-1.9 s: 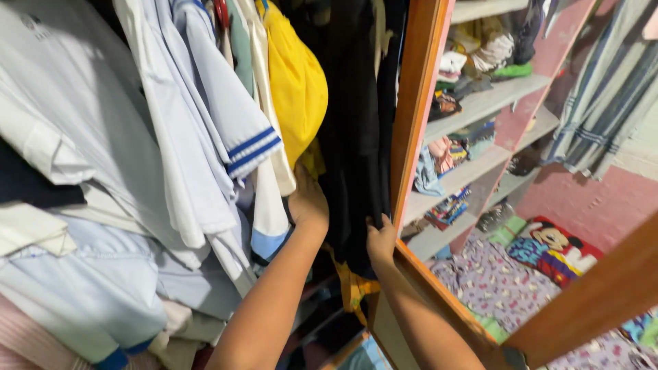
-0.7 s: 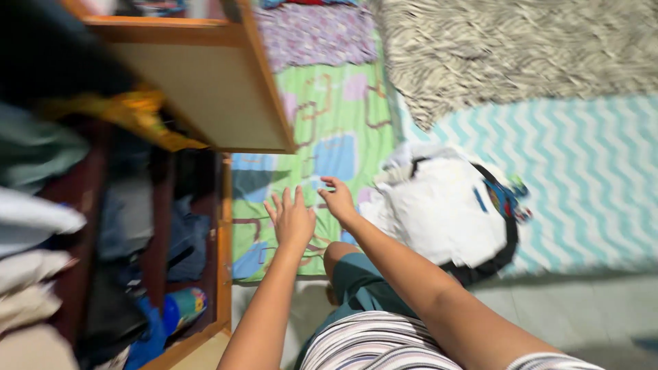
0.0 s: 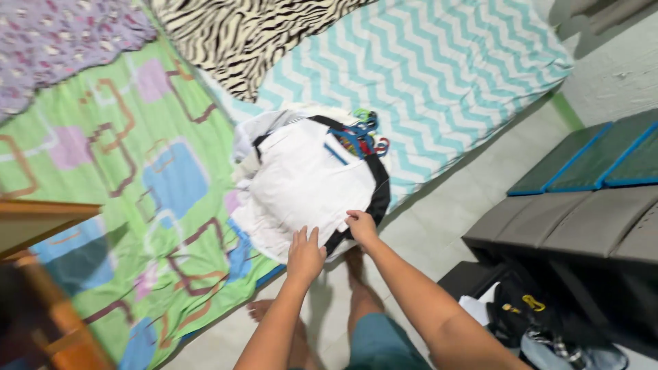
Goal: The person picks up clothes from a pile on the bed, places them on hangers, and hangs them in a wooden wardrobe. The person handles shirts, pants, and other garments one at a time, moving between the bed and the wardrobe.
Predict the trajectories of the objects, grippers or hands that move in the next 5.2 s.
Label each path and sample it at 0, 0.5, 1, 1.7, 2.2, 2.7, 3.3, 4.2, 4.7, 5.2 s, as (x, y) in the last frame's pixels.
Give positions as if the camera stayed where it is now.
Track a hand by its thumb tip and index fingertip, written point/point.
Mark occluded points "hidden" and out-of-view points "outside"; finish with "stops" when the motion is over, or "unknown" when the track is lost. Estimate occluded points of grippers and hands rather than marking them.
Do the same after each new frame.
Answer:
white T-shirt on blue hanger: (308, 183) (309, 184) (313, 184) (235, 280) outside hidden hidden hidden hidden hidden
left hand: (323, 246)/(315, 224) (367, 201)/(357, 189) (355, 210)/(345, 202) (261, 278)/(219, 293) outside unknown
right hand: (346, 219)/(348, 213) (360, 173)/(364, 164) (357, 174)/(360, 166) (284, 287)/(265, 283) outside unknown

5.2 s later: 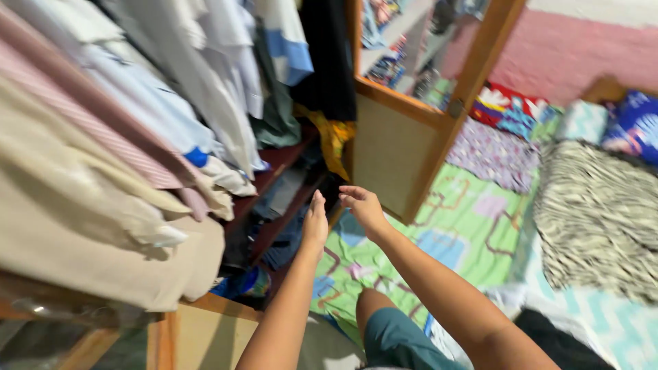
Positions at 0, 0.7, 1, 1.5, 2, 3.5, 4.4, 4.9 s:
black embroidered jacket on blue hanger: (560, 344) (560, 344) (560, 344) outside outside (403, 357) (294, 213) (292, 182)
bunch of light shirts on hangers: (134, 92) (134, 92) (134, 92) (134, 92) (134, 92) (134, 92) (17, 50) (58, 17)
left hand: (318, 195)/(318, 191) (459, 316)/(453, 306) (511, 369)/(503, 360) outside outside (325, 271)/(311, 249) outside outside
right hand: (344, 197)/(340, 190) (477, 325)/(474, 319) outside outside outside (376, 285)/(358, 271) (193, 77)/(159, 70) (235, 85)/(200, 74)

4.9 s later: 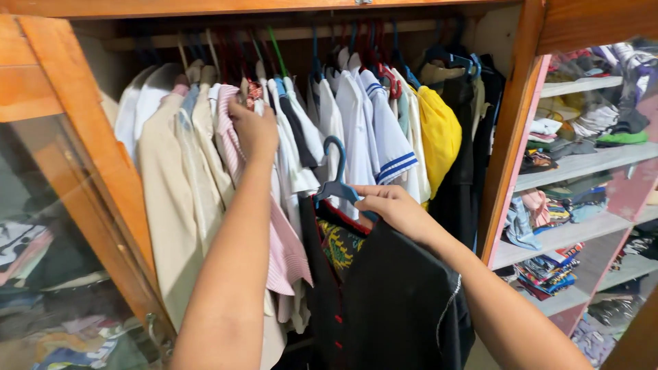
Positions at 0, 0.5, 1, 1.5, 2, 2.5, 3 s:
black embroidered jacket on blue hanger: (380, 293) (399, 289) (405, 333) (375, 361) (323, 261) (292, 213) (277, 212)
bunch of light shirts on hangers: (288, 154) (333, 151) (310, 152) stops
pink striped shirt: (252, 195) (252, 195) (252, 195) (239, 175) (247, 166) (242, 197) (230, 161)
left hand: (264, 104)/(231, 96) (328, 99)/(324, 104) (301, 143)/(267, 133) (261, 146)/(237, 147) (272, 176)/(262, 173) (243, 140)/(248, 139) (283, 150)/(231, 134)
right hand: (360, 204)/(342, 192) (356, 204)/(341, 196) (344, 215)/(330, 205) (317, 216)/(308, 208) (294, 109)/(278, 101) (261, 88)/(254, 85) (249, 108)/(253, 104)

